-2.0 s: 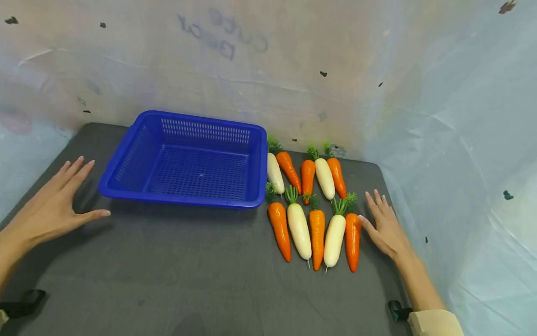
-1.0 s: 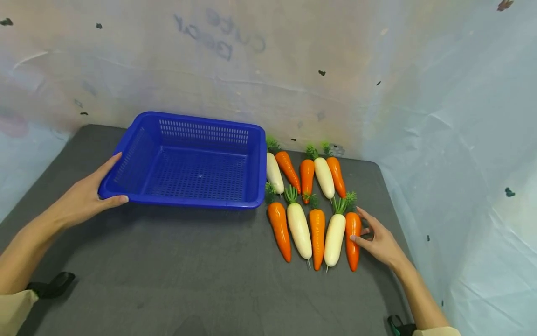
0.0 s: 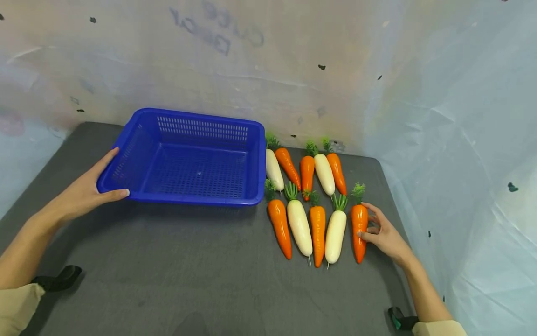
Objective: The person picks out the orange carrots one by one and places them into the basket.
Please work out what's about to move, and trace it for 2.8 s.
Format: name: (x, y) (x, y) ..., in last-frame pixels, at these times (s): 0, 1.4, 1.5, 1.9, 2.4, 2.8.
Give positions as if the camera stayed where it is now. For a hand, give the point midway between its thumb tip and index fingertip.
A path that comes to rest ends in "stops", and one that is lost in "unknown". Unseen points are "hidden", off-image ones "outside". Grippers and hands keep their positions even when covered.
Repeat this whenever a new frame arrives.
orange carrot: (359, 230) (338, 190) (334, 187) (309, 176) (283, 158) (261, 152)
right hand: (358, 219) (337, 179) (333, 176) (308, 164) (279, 145) (255, 138)

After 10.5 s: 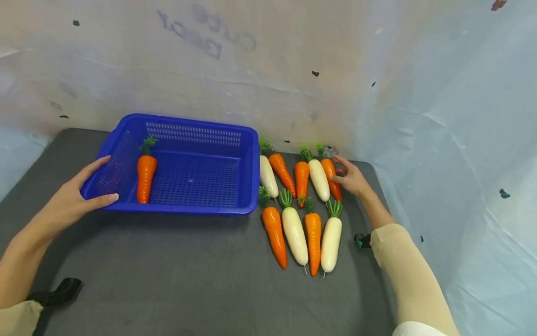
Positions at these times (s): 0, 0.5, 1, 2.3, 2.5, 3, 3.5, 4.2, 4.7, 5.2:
orange carrot: (331, 177) (331, 177) (333, 177) (322, 169) (315, 169) (292, 171) (263, 169) (223, 171) (198, 172) (171, 170)
right hand: (328, 166) (323, 167) (329, 166) (318, 156) (312, 156) (288, 156) (257, 155) (213, 157) (188, 159) (164, 157)

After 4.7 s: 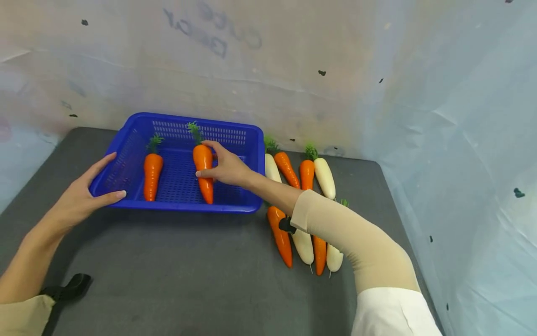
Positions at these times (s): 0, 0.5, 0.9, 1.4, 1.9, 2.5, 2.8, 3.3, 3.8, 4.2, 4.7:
orange carrot: (204, 170) (177, 168) (172, 168) (173, 175) stops
right hand: (194, 157) (170, 155) (164, 157) (164, 166) (164, 163) (171, 156) (182, 152) (213, 155) (259, 176) (291, 195) (315, 215)

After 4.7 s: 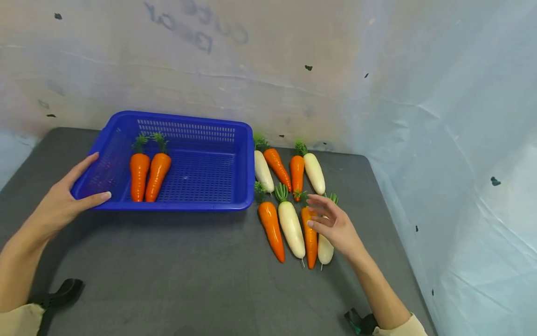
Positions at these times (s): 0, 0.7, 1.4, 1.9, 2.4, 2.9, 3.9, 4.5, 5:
light orange carrot: (310, 234) (313, 236) (312, 234) (315, 236) (314, 222) (303, 204) (255, 171) (218, 164) (195, 165)
white radish: (326, 241) (336, 235) (342, 235) (332, 243) stops
right hand: (306, 210) (307, 213) (305, 220) (304, 217) (305, 202) (292, 183) (242, 156) (202, 151) (183, 152)

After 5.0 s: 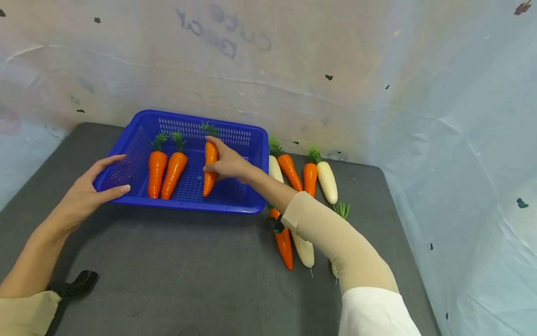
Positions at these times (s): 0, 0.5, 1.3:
light orange carrot: (211, 165) (192, 173) (188, 176)
right hand: (199, 153) (181, 162) (180, 162)

